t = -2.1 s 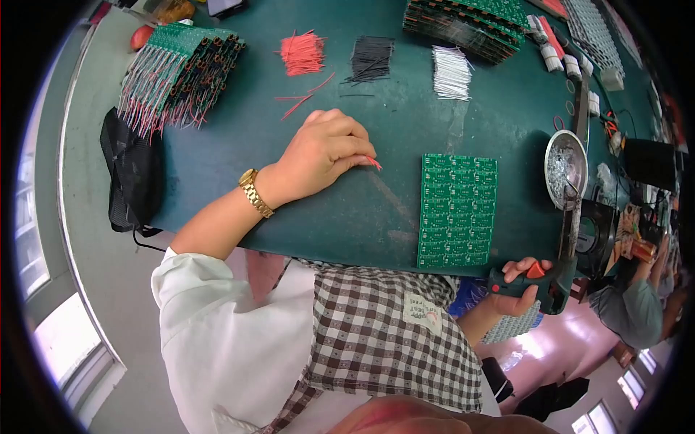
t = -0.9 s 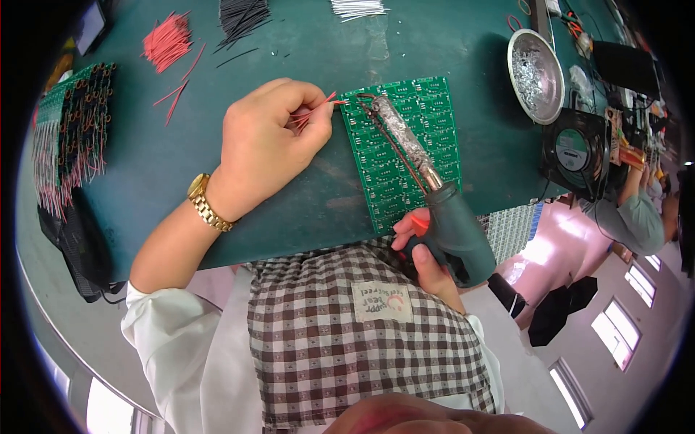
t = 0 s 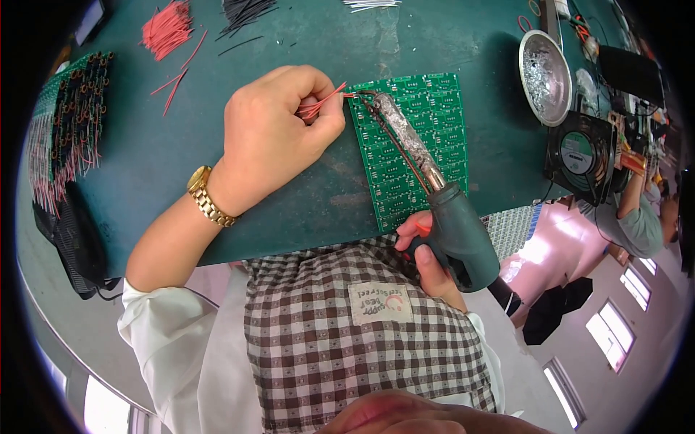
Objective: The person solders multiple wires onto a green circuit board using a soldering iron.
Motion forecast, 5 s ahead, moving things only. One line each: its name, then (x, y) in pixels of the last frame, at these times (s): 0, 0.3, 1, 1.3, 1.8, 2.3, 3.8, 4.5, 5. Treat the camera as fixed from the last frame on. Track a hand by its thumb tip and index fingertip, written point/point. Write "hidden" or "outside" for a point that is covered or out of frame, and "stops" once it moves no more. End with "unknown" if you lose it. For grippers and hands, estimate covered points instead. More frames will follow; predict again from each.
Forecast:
soldering gun with dark green handle: (445, 197) (442, 195) (455, 195) (462, 196) (455, 198) (448, 217) (439, 218) (457, 222) (451, 202)
small bunch of red wires: (315, 107) (314, 105) (319, 105) (319, 104) (306, 108) (322, 130) (324, 131) (326, 128) (310, 95)
left hand: (334, 97)/(321, 99) (331, 97)/(321, 99) (334, 96)/(323, 98) (334, 96)/(323, 98) (319, 100)/(308, 103) (340, 119)/(330, 120) (341, 119)/(330, 122) (341, 118)/(331, 121) (331, 87)/(327, 81)
right hand: (414, 249)/(417, 216) (412, 245)/(412, 213) (421, 246)/(416, 216) (427, 245)/(423, 212) (424, 252)/(417, 214) (419, 263)/(420, 227) (413, 261)/(412, 235) (423, 265)/(422, 233) (420, 266)/(422, 219)

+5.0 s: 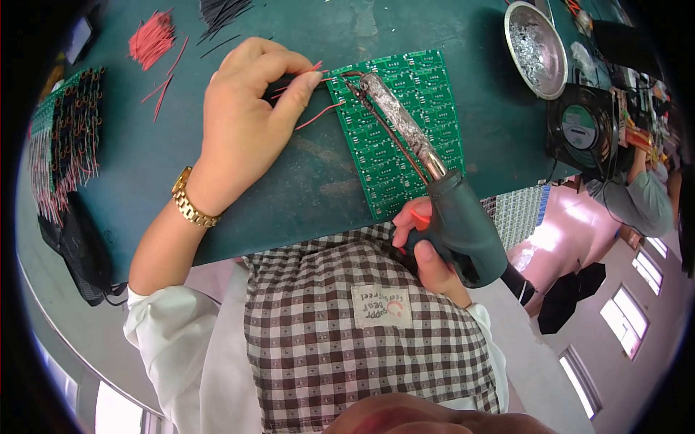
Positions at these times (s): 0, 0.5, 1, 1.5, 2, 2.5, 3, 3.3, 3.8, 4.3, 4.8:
soldering gun with dark green handle: (445, 184) (436, 171) (448, 182) (436, 178) (462, 181) (475, 194) (459, 218) (444, 215) (442, 213) (453, 218) (464, 212)
small bunch of red wires: (289, 87) (293, 92) (295, 95) (298, 96) (299, 97) (294, 98) (314, 134) (314, 137) (318, 137) (320, 137) (311, 136)
short red wire: (324, 80) (326, 78) (328, 82) (332, 81) (333, 82) (328, 84) (309, 91) stops
left hand: (309, 77)/(305, 71) (316, 80)/(308, 84) (315, 85)/(304, 88) (315, 86)/(310, 88) (317, 86)/(310, 88) (311, 88)/(306, 90) (336, 127)/(324, 126) (335, 131)/(325, 133) (335, 128)/(325, 132) (337, 127)/(327, 131) (328, 132)/(313, 130)
right hand: (415, 254)/(416, 204) (410, 239)/(411, 197) (415, 247)/(417, 200) (406, 243)/(409, 205) (418, 241)/(420, 205) (434, 248)/(441, 203) (432, 265)/(423, 224) (426, 259)/(417, 236) (425, 258)/(418, 233) (423, 260)/(425, 227) (434, 253)/(427, 223)

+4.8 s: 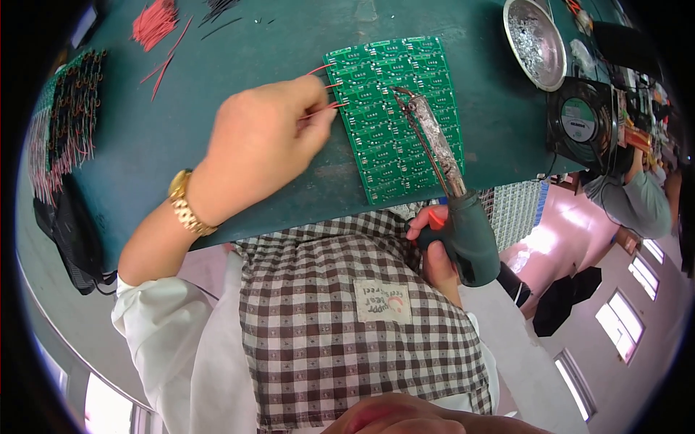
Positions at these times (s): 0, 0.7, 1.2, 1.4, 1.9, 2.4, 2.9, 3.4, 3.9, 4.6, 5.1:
soldering gun with dark green handle: (463, 203) (468, 223) (459, 221) (453, 226) (436, 219) (449, 221) (458, 223) (454, 232) (448, 224) (437, 216) (461, 221)
small bunch of red wires: (308, 117) (336, 127) (340, 124) (339, 122) (337, 121) (338, 121) (335, 121) (330, 122) (334, 120) (314, 131) (315, 130)
short red wire: hidden (344, 126) (346, 122) (347, 119) (344, 120) (344, 119) (341, 119) (335, 116) (345, 119) (351, 113) (354, 113)
left hand: (325, 114)/(311, 112) (332, 132)/(332, 125) (341, 132)/(321, 130) (339, 127)/(320, 128) (339, 131)/(320, 127) (339, 128)/(320, 128) (336, 130)/(319, 130) (329, 129)/(322, 126) (334, 127)/(329, 120) (341, 122)/(329, 122) (344, 123)/(328, 124)
right hand: (431, 244)/(424, 214) (440, 266)/(437, 229) (435, 266)/(432, 226) (430, 265)/(426, 233) (416, 262)/(413, 234) (426, 265)/(423, 232) (433, 268)/(429, 226) (431, 268)/(424, 239) (428, 269)/(421, 233) (416, 260)/(416, 224) (430, 261)/(424, 230)

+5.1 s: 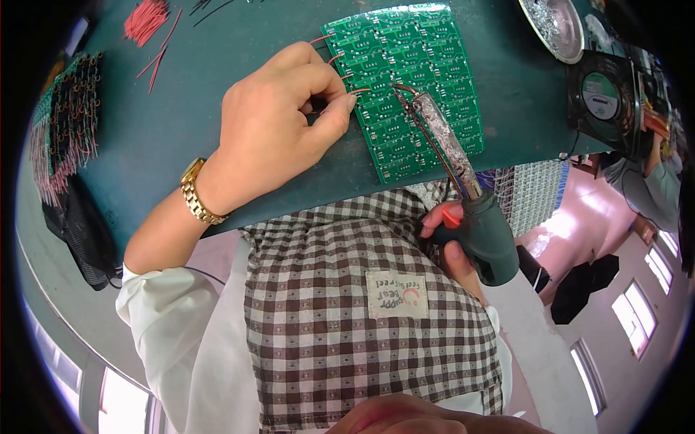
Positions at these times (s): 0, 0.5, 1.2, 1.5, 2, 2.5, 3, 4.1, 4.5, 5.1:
soldering gun with dark green handle: (479, 203) (477, 202) (469, 215) (465, 213) (462, 210) (478, 213) (467, 212) (517, 198) (646, 225) (574, 177)
small bunch of red wires: (316, 112) (310, 110) (321, 138) (320, 137) (322, 130) (321, 133) (321, 126) (339, 141) hidden hidden
short red wire: hidden hidden (355, 125) (354, 124) (357, 120) (353, 122) (356, 118) (350, 139) (333, 140) (352, 111)
left hand: (346, 101)/(330, 104) (339, 99)/(327, 103) (342, 134)/(329, 138) (342, 131)/(326, 135) (341, 127)/(323, 131) (338, 129)/(322, 133) (338, 125)/(320, 128) (320, 138)/(299, 131) (310, 126)/(303, 112) (341, 113)/(339, 109)
right hand: (447, 247)/(440, 214) (446, 247)/(441, 206) (446, 262)/(440, 224) (445, 259)/(440, 223) (441, 256)/(436, 223) (452, 261)/(448, 217) (446, 262)/(440, 218) (484, 246)/(482, 194) (604, 242)/(621, 199) (527, 216)/(537, 170)

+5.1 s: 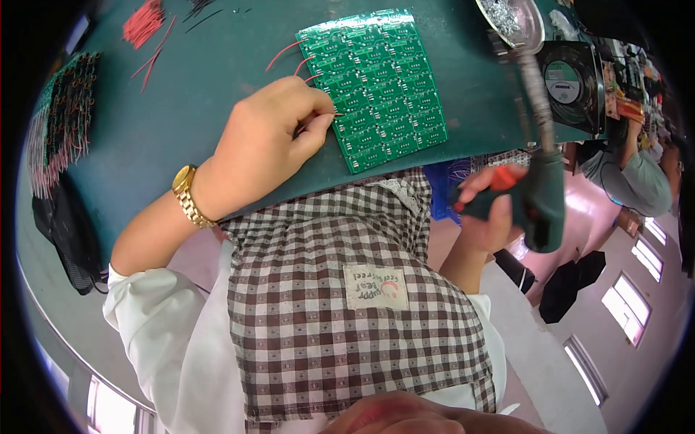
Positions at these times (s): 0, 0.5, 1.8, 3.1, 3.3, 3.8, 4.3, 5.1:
soldering gun with dark green handle: (546, 165) (441, 198) (480, 192) (470, 174) (467, 178) (436, 205) (431, 202) (457, 200)
short red wire: (332, 114) (325, 116) (311, 120) (317, 105) stops
short red wire: hidden hidden hidden (265, 93) (307, 109) (319, 125) stops
left hand: (322, 118)/(320, 113) (317, 119)/(312, 117) (312, 117)/(312, 115) (256, 100)/(257, 89) (286, 114)/(285, 106) (314, 128)/(310, 125) (318, 127)/(314, 125) (310, 130)/(308, 129)
right hand: (504, 206)/(510, 163) (419, 245)/(412, 219) (447, 237)/(448, 198) (439, 219)/(441, 179) (437, 224)/(435, 182) (419, 245)/(412, 219) (416, 245)/(409, 219) (432, 242)/(416, 217)

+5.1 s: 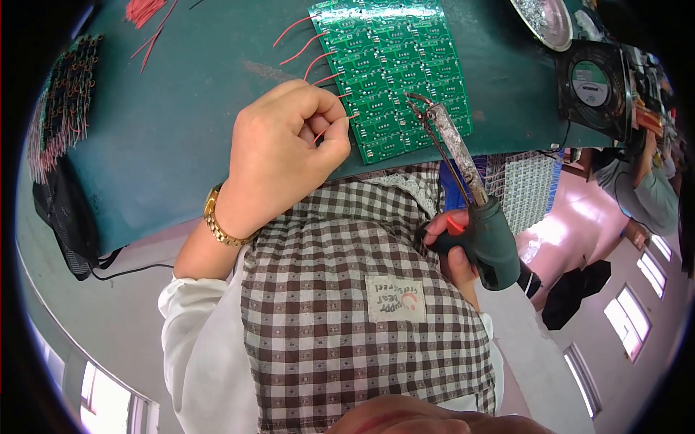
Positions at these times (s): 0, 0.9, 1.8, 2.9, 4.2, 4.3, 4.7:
soldering gun with dark green handle: (484, 209) (453, 208) (613, 227) (596, 105) (505, 172) (485, 166) (461, 224)
short red wire: (344, 120) (342, 119) (341, 121) (329, 127) stops
short red wire: hidden hidden hidden hidden (266, 71) (333, 143) (337, 147)
left hand: (333, 123)/(332, 122) (331, 122)/(327, 120) (328, 126)/(326, 124) (165, 65)/(155, 62) (226, 86)/(235, 77) (302, 155)/(309, 149) (315, 156)/(315, 153)
right hand: (456, 253)/(439, 223) (432, 255)/(429, 220) (559, 246)/(583, 208) (561, 130)/(566, 113) (460, 201)/(471, 175) (452, 205)/(455, 180) (435, 262)/(432, 238)

